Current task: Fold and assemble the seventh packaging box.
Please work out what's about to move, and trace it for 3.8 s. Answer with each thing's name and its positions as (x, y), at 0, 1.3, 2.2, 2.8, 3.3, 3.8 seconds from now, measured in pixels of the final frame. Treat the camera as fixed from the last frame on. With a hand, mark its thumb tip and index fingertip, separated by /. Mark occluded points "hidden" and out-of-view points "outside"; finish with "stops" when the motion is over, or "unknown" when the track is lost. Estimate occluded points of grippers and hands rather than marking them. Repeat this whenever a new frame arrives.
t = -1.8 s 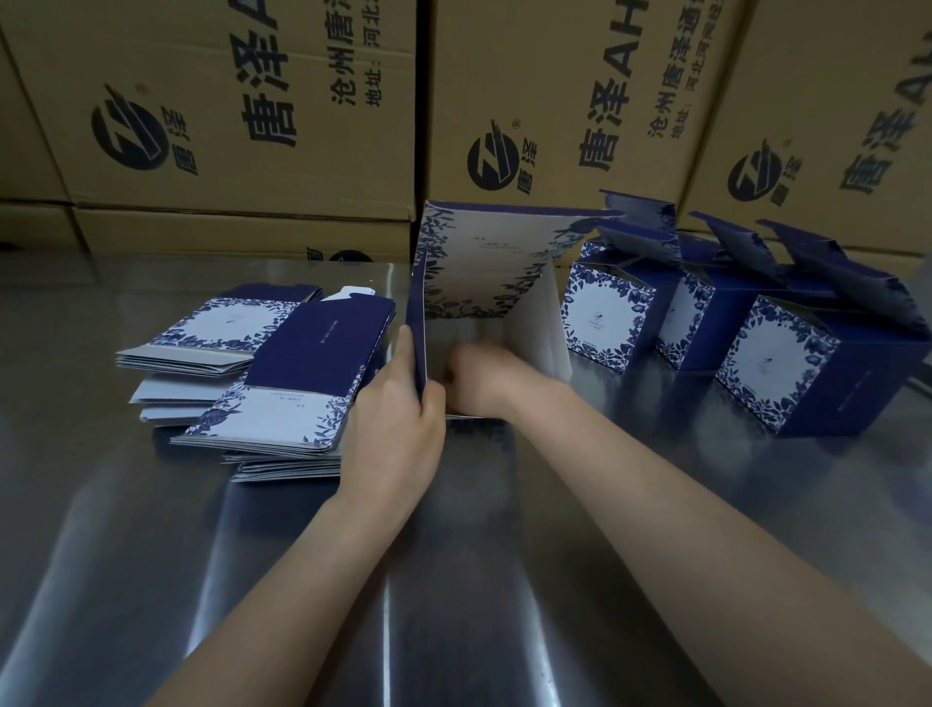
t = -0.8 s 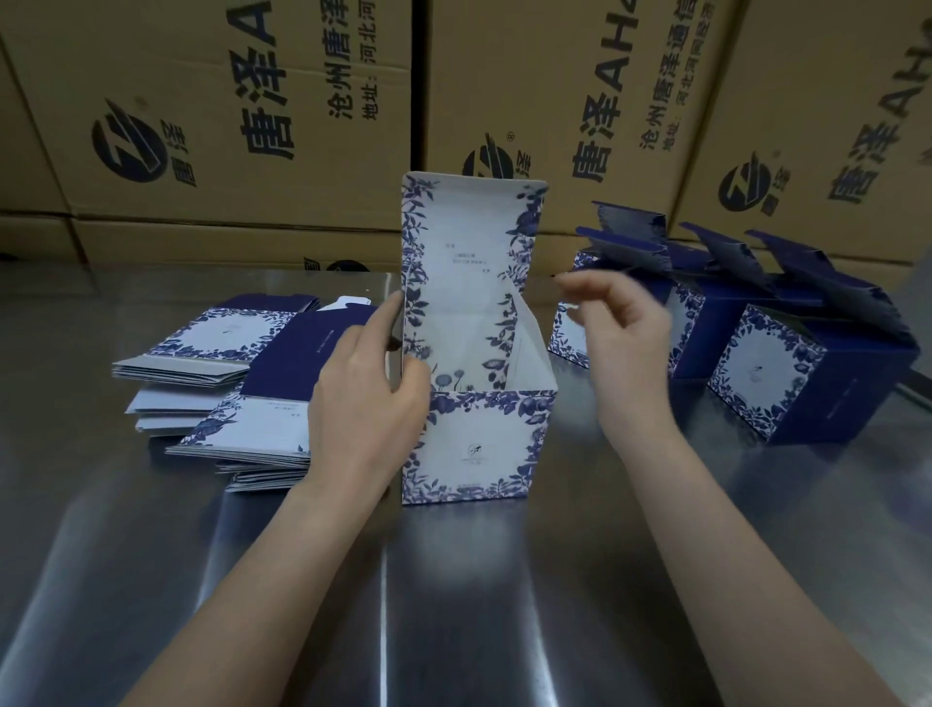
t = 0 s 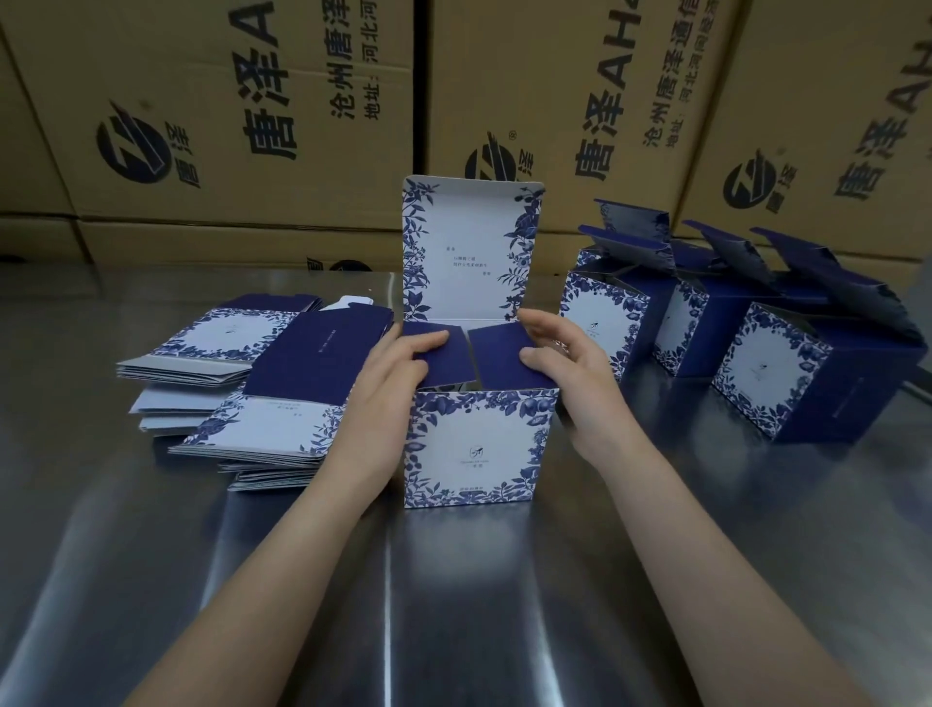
navy and white floral packaging box: (475, 411) (470, 439) (468, 426) stops
left hand: (418, 356)/(454, 327) (408, 359)/(406, 319) (406, 376)/(395, 308) (405, 368)/(386, 292) (398, 340)/(394, 294) (399, 333)/(392, 294)
right hand: (521, 352)/(516, 315) (518, 346)/(512, 344) (515, 371)/(508, 321) (512, 348)/(516, 288) (527, 341)/(522, 308) (529, 340)/(523, 304)

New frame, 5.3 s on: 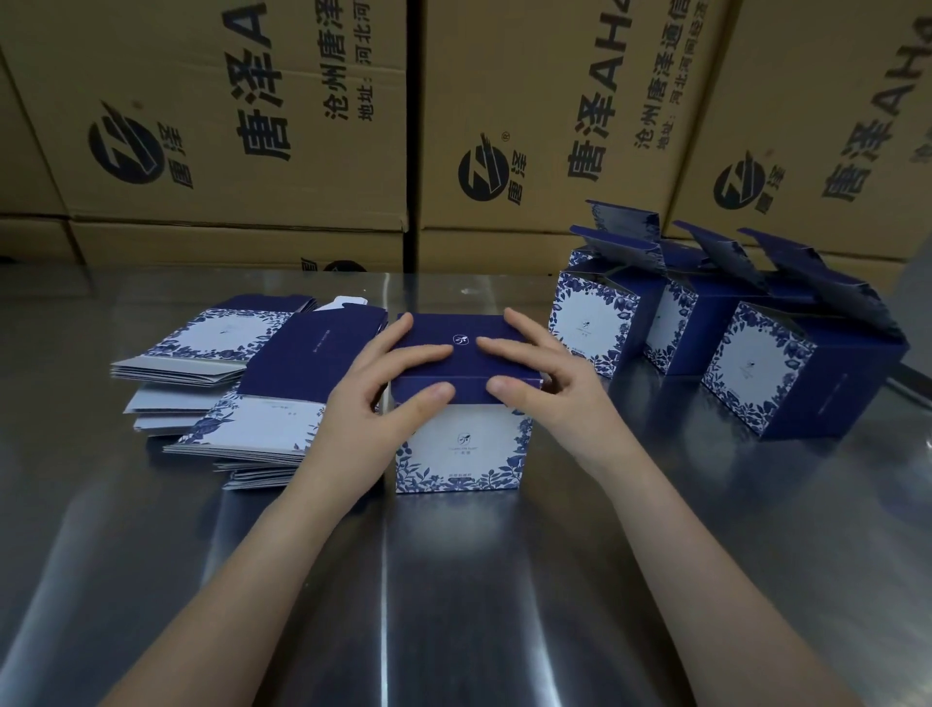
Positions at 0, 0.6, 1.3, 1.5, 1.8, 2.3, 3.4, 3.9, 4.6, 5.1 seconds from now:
navy and white floral packaging box: (462, 404) (457, 399) (462, 399) (461, 400) (458, 399) (459, 400) (455, 390) (522, 376) (676, 366) (654, 340)
left hand: (457, 388)/(452, 349) (439, 379)/(448, 355) (453, 378)/(454, 363) (434, 380)/(438, 358) (421, 377)/(426, 361) (410, 376)/(421, 358) (427, 375)/(420, 358) (436, 400)/(435, 371) (448, 438)/(475, 446) (455, 441)/(478, 448)
right hand: (482, 387)/(478, 343) (480, 382)/(471, 353) (472, 383)/(470, 357) (490, 380)/(484, 352) (493, 379)/(486, 350) (506, 378)/(495, 348) (485, 382)/(480, 337) (554, 368)/(559, 325) (688, 348)/(716, 323) (661, 325)/(686, 300)

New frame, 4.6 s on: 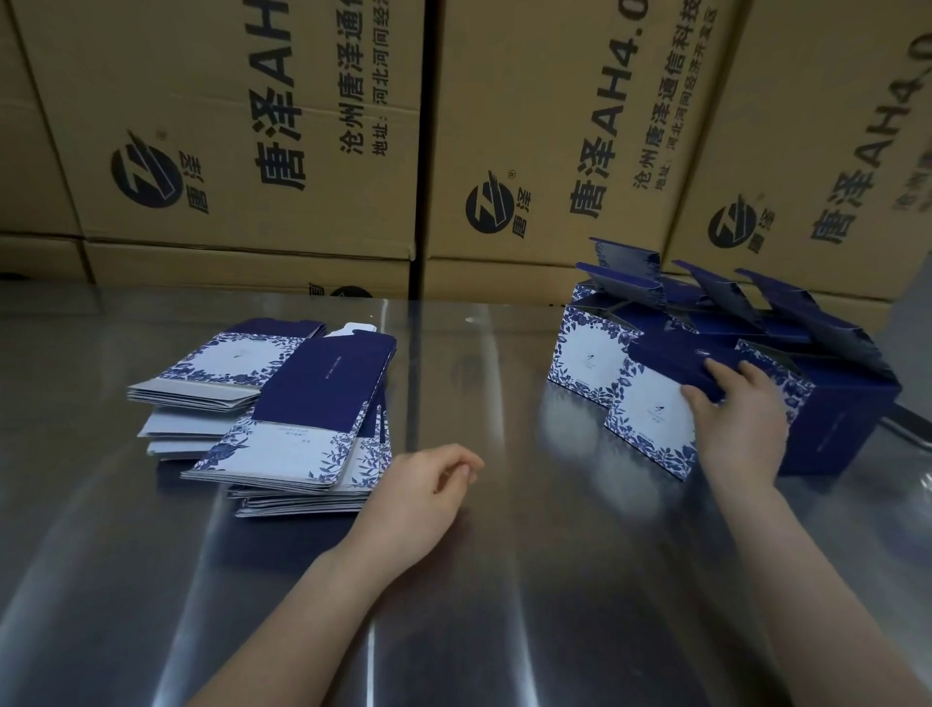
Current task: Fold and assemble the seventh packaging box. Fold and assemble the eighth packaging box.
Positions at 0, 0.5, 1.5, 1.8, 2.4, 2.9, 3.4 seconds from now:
navy and white floral packaging box: (681, 402) (659, 377) stops
navy and white floral packaging box: (291, 386) (291, 386) (291, 386) (296, 384) (343, 373) (466, 360) (463, 331)
left hand: (460, 469)/(488, 478) (466, 472)/(489, 480) (363, 418)/(334, 379) (357, 438)/(329, 413) (394, 414)/(397, 401) (502, 475)/(498, 465) (393, 360)/(314, 311)
right hand: (692, 385)/(718, 362) (665, 361)/(688, 337) (486, 444)/(464, 438) (489, 452)/(465, 451) (482, 420)/(470, 410) (515, 392)/(503, 366) (569, 365)/(558, 332)

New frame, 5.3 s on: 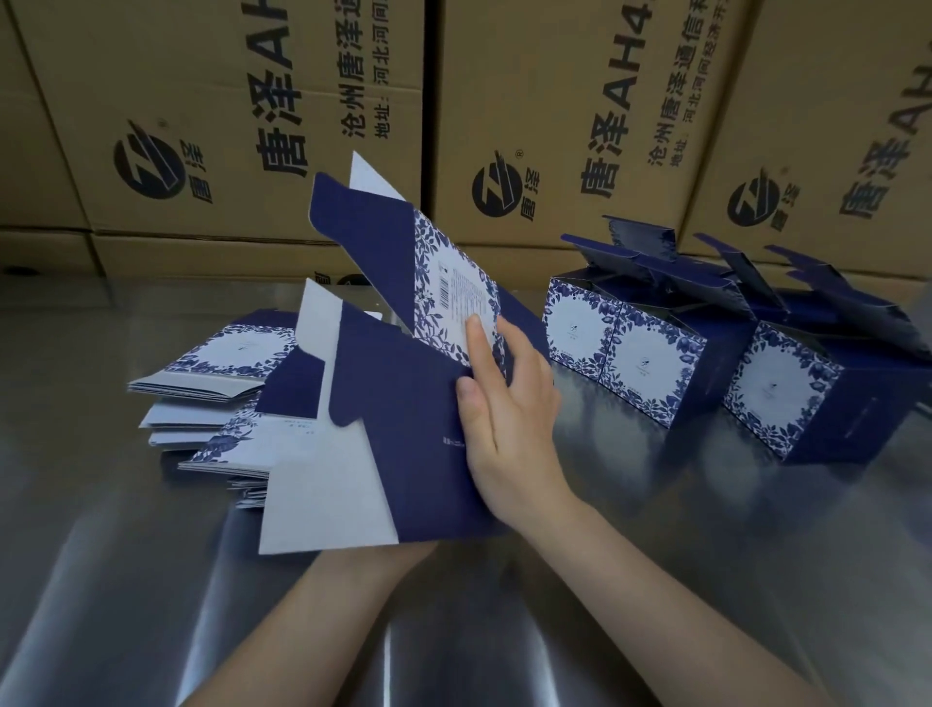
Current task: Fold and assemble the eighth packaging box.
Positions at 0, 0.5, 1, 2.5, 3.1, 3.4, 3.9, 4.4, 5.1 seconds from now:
navy and white floral packaging box: (430, 372) (421, 371) (436, 341) (478, 330) (486, 349) (489, 348) (482, 352) (485, 356) (497, 368)
right hand: (470, 376)/(470, 314) (450, 398)/(461, 338) (468, 417)/(483, 311) (554, 342)/(556, 284) (560, 356)/(576, 255) (560, 366)/(546, 285) (538, 369)/(571, 298) (545, 374)/(583, 272) (542, 365)/(540, 290)

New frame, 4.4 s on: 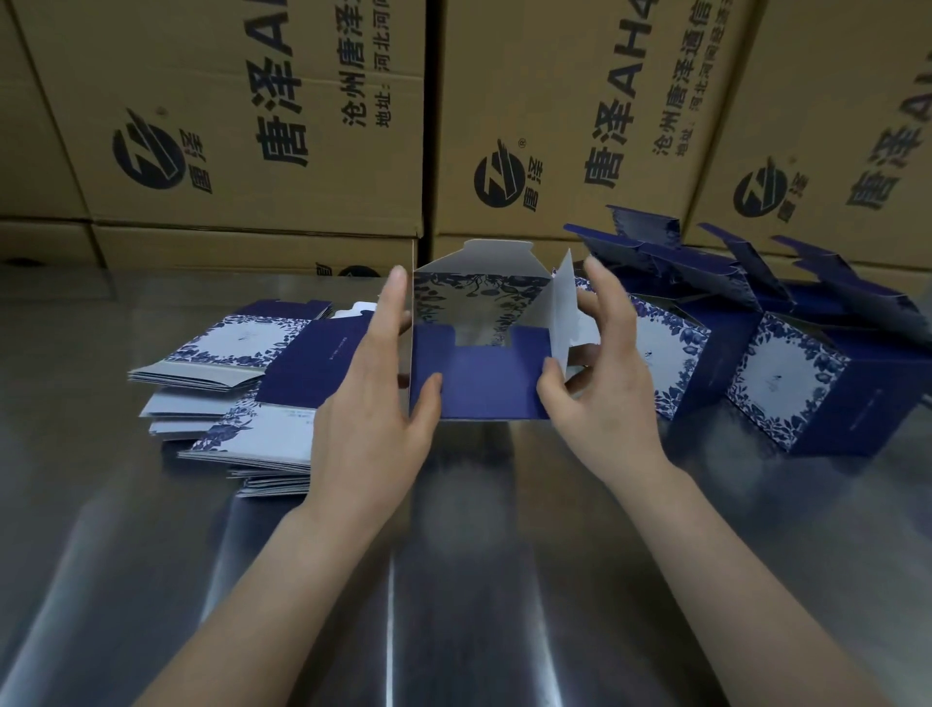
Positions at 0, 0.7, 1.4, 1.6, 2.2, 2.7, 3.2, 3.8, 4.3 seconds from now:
navy and white floral packaging box: (485, 346) (497, 357) (497, 366) (497, 367) (496, 366) (488, 373) (480, 378) (477, 376) (479, 369)
left hand: (438, 381)/(394, 273) (430, 390)/(456, 315) (453, 378)/(471, 321) (455, 383)/(470, 324) (452, 372)/(433, 311) (436, 341)/(429, 311) (411, 341)/(412, 327) (399, 337)/(406, 329) (424, 361)/(402, 307)
right hand: (546, 364)/(585, 260) (543, 355)/(542, 279) (562, 336)/(534, 281) (557, 338)/(539, 281) (542, 333)/(569, 292) (553, 332)/(548, 312) (548, 337)/(543, 315) (538, 341)/(521, 344) (537, 356)/(534, 313)

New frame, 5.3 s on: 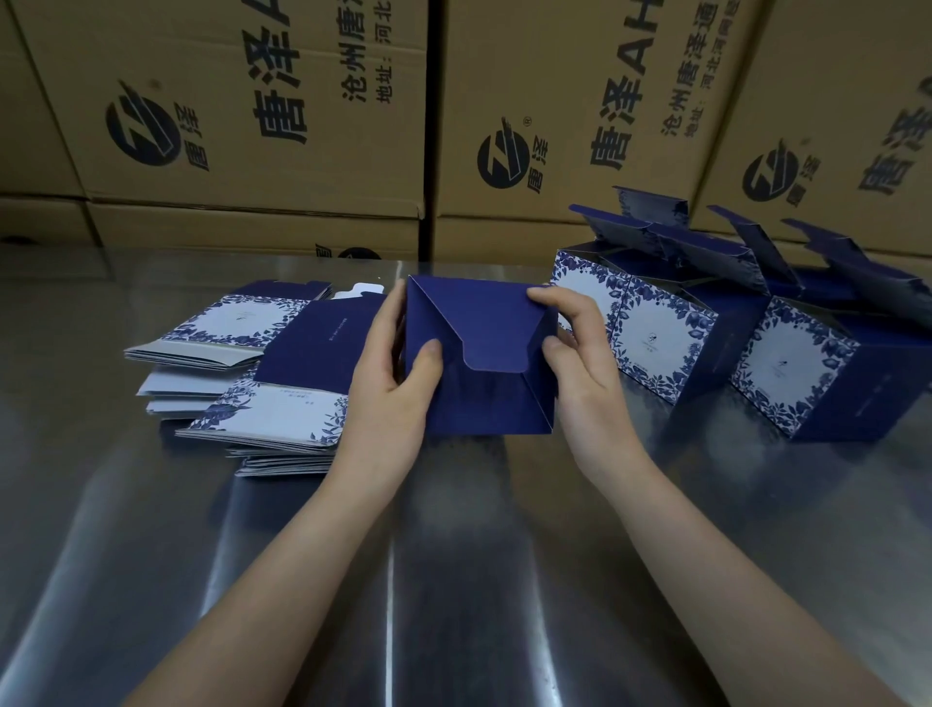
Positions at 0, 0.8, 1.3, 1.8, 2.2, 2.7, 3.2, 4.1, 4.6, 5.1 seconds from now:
navy and white floral packaging box: (481, 354) (484, 360) (484, 367) (485, 367) (482, 358) (484, 335) (485, 337) (500, 324) (494, 326) (476, 320)
left hand: (430, 337)/(403, 274) (468, 372)/(408, 272) (460, 370)/(401, 277) (458, 366)/(401, 276) (458, 381)/(405, 274) (472, 353)/(427, 285) (471, 384)/(413, 299) (465, 382)/(392, 284) (472, 398)/(393, 286) (497, 416)/(404, 297)
right hand: (548, 346)/(526, 295) (497, 353)/(542, 277) (490, 359)/(541, 307) (490, 358)/(543, 308) (507, 347)/(544, 292) (551, 321)/(556, 334) (555, 358)/(552, 289) (538, 376)/(546, 290) (549, 360)/(539, 308) (536, 333)/(560, 278)

